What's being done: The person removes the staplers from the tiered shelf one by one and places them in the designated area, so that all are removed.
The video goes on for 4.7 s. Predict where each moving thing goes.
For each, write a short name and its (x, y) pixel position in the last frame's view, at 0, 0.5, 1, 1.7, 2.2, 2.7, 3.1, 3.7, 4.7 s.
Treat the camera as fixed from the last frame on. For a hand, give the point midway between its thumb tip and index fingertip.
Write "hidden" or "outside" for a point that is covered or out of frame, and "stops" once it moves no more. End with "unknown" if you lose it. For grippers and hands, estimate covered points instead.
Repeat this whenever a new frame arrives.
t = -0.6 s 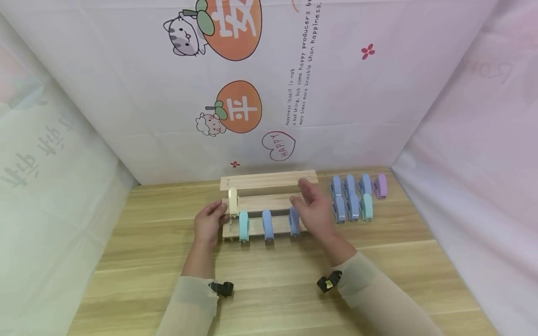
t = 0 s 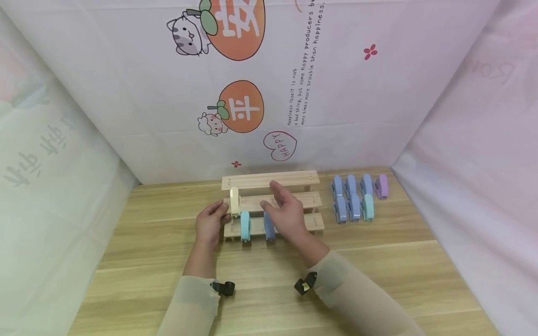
cream yellow stapler: (235, 201) (235, 201) (235, 201) (232, 196) (235, 198) (233, 196) (238, 192) (248, 189) (284, 181)
right hand: (272, 192) (252, 194) (242, 195) (236, 194) (238, 194) (237, 194) (243, 189) (253, 186) (290, 180)

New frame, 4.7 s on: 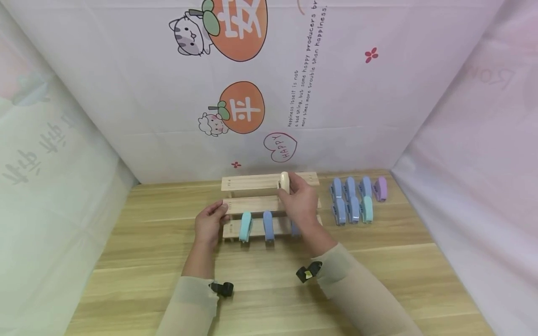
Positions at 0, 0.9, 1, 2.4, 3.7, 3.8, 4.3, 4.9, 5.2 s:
cream yellow stapler: (284, 183) (314, 183) (317, 182) (366, 192) (389, 205) stops
right hand: (290, 181) (320, 181) (323, 181) (371, 191) (397, 204) stops

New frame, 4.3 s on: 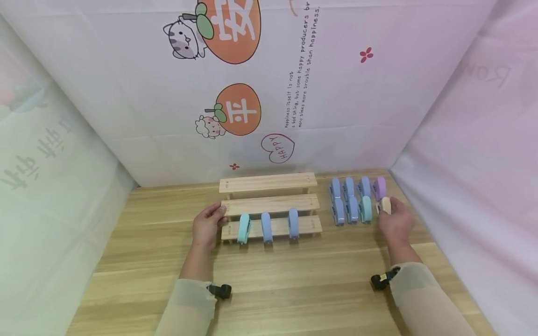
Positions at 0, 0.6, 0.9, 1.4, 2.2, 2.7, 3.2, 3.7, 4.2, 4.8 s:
right hand: (395, 204) (393, 203) (395, 202) (394, 201) (372, 197) (355, 200) (332, 208) (311, 218) (299, 222) (297, 222)

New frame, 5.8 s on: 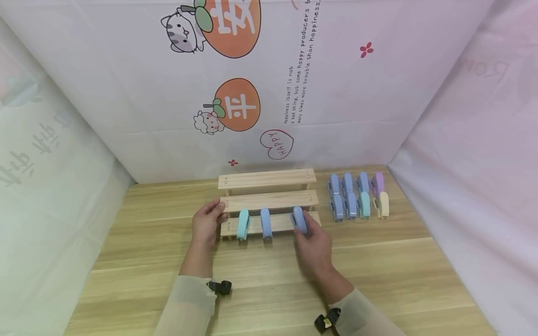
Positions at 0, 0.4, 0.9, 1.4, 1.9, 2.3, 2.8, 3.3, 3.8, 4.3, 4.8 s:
blue stapler: (299, 219) (306, 220) (317, 220) (329, 221) (339, 226) stops
right hand: (305, 219) (312, 219) (322, 220) (335, 222) (345, 226) (348, 229) (349, 230) (350, 229) (352, 225) (343, 222) (330, 220)

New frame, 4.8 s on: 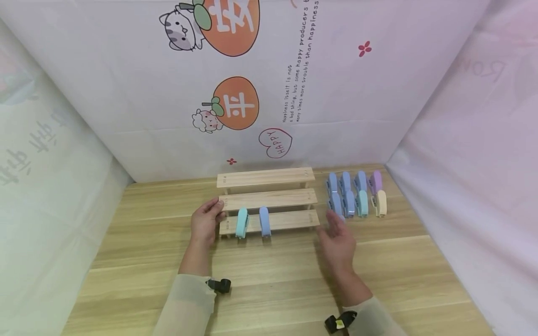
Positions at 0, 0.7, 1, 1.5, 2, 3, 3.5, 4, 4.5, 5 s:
blue stapler: (265, 222) (265, 222) (265, 222) (265, 222) (265, 222) (265, 220) (271, 220) (281, 217) (293, 214) (307, 212)
right hand: (328, 218) (303, 219) (293, 220) (282, 220) (271, 221) (270, 220) (275, 219) (287, 216) (299, 214) (312, 213)

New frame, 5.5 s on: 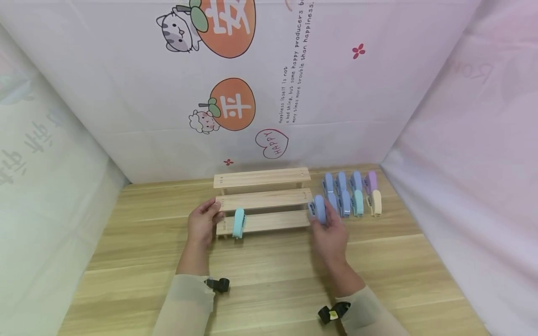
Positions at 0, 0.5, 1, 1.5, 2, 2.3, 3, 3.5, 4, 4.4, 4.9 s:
blue stapler: (319, 209) (333, 208) (347, 211) (358, 218) (355, 223) (354, 224) stops
right hand: (324, 209) (339, 209) (353, 212) (362, 217) (362, 223) (361, 225) (360, 226) (360, 226) (362, 222) (361, 216) (351, 212)

